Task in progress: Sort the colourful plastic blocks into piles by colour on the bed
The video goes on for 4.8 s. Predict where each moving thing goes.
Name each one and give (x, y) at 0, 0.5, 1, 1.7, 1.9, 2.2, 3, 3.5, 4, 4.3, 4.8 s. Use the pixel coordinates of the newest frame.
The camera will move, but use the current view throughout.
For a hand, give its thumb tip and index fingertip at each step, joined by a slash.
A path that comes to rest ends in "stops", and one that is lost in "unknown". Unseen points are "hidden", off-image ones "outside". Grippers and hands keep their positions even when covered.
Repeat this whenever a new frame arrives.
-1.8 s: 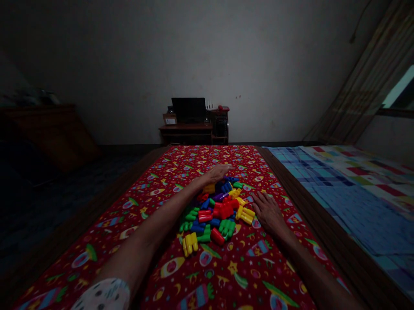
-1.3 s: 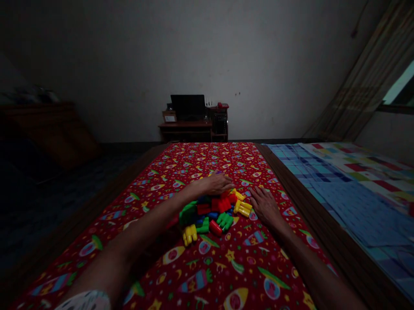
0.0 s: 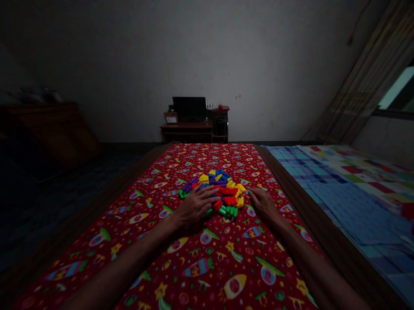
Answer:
yellow plastic block: (241, 188) (249, 178) (253, 167) stops
yellow plastic block: (232, 184) (232, 184) (232, 184) (246, 173) (252, 168) stops
yellow plastic block: hidden hidden hidden (231, 185) (231, 185) (231, 185) (261, 168) (259, 169) (259, 169) hidden hidden
yellow plastic block: hidden (240, 194) (240, 194) (240, 194) (240, 194) (240, 194) (240, 194) (237, 190) (235, 187) (256, 172) (258, 173)
left hand: (211, 204)/(221, 199) (182, 179)/(188, 177) (173, 179)/(179, 179) (175, 180)/(180, 180) stops
right hand: (251, 193)/(246, 191) (249, 181)/(246, 174) (251, 167)/(252, 165) (247, 168)/(243, 168) (256, 164)/(253, 164) (235, 173)/(237, 179) (263, 168)/(263, 165) (239, 198)/(233, 194) (235, 193)/(241, 191) (253, 172)/(257, 175) (218, 181)/(216, 179)

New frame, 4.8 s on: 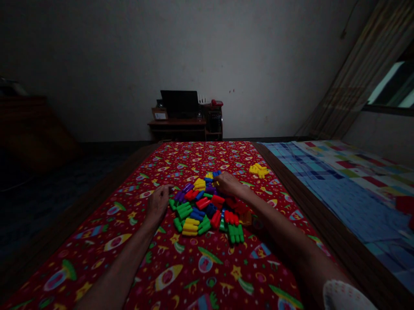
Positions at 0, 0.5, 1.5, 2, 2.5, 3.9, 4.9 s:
yellow plastic block: (217, 183) (256, 167) hidden hidden hidden hidden hidden
yellow plastic block: (209, 176) (209, 176) (209, 176) (226, 172) hidden hidden hidden
right hand: (216, 186)/(214, 183) (251, 167)/(253, 165) (240, 168)/(235, 168) (223, 174)/(221, 169) (228, 169)/(225, 164) (201, 187)/(193, 187) unknown

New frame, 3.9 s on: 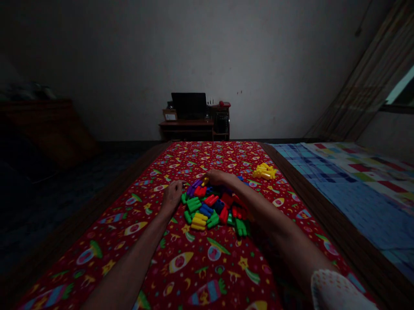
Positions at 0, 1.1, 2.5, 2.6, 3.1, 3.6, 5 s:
yellow plastic block: hidden (222, 175) (262, 161) (263, 166) hidden hidden hidden
yellow three-prong plastic block: (199, 221) (199, 221) (199, 221) (199, 221) (194, 228) (247, 163) hidden
yellow three-prong plastic block: (252, 214) (252, 214) (252, 214) (252, 214) (252, 214) (252, 214) (267, 179)
left hand: (180, 182)/(186, 183) (181, 182)/(187, 183) (201, 186)/(202, 184) (199, 184)/(201, 182) (195, 182)/(196, 180) stops

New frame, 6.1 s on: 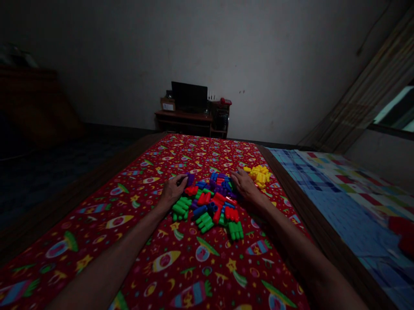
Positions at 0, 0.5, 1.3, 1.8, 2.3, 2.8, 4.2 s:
pile of yellow plastic blocks: (259, 176) (259, 176) (259, 176) (270, 175) (265, 178) (265, 177) (262, 174)
right hand: (231, 178)/(229, 174) (236, 184)/(233, 180) (236, 171)/(233, 169) (247, 172)/(250, 175) (276, 175)/(272, 171) (269, 172)/(266, 168) (268, 172)/(267, 166)

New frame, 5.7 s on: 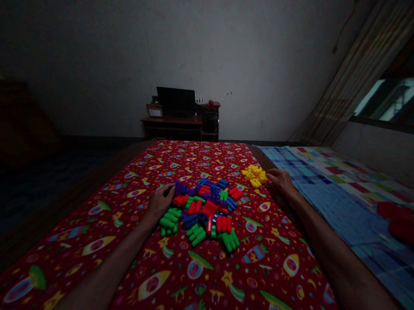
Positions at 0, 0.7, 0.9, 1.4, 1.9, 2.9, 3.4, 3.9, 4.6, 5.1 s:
pile of mixed-colour plastic blocks: (201, 211) (201, 211) (201, 211) (201, 211) (201, 211) (201, 211) (201, 210) (193, 223) (191, 229) (190, 232)
left hand: (175, 188)/(177, 186) (175, 187)/(177, 186) (175, 187)/(178, 186) (175, 188)/(178, 187) (176, 188)/(178, 187) (175, 188)/(178, 186) (176, 188)/(179, 185) (171, 185)/(179, 182) (174, 196)/(181, 195) (154, 188)/(165, 189)
right hand: (268, 174)/(265, 174) (257, 180)/(258, 186) (259, 178)/(260, 175) (247, 178)/(247, 179) (258, 175)/(254, 174) (252, 187)/(246, 182) (233, 179)/(228, 180) (201, 190)/(199, 199) (218, 188)/(213, 197) (197, 185)/(193, 187)

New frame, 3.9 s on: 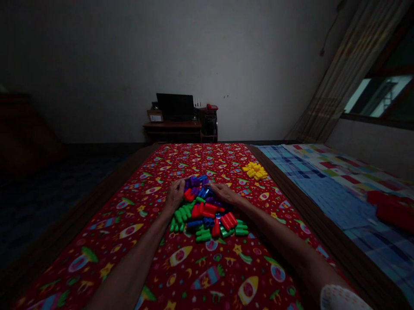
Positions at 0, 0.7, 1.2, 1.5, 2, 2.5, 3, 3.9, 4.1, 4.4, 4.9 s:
blue plastic block: hidden (208, 177) (205, 180) (211, 183) (227, 171) stops
blue plastic block: hidden hidden hidden (210, 191) (210, 191) (209, 189) (230, 173) hidden hidden hidden hidden
blue plastic block: hidden hidden hidden hidden hidden hidden (219, 195) (220, 178) (227, 174) hidden hidden
blue plastic block: hidden hidden hidden (206, 198) (206, 198) (206, 198) (206, 198) (206, 198) (206, 198) (206, 198) (211, 179)
left hand: (183, 181)/(189, 179) (187, 189)/(192, 190) (170, 184)/(177, 185) (172, 184)/(178, 187) (174, 185)/(179, 188) (174, 185)/(179, 189) (175, 185)/(180, 189) (177, 188)/(180, 188) stops
right hand: (210, 183)/(207, 192) (224, 181)/(220, 190) (204, 181)/(201, 183) (214, 185)/(209, 182) (228, 173)/(225, 170) (213, 192)/(209, 191) (231, 176)/(229, 175) (220, 181)/(217, 178) (229, 174)/(227, 173) (223, 175)/(221, 179) (214, 182)/(210, 180)

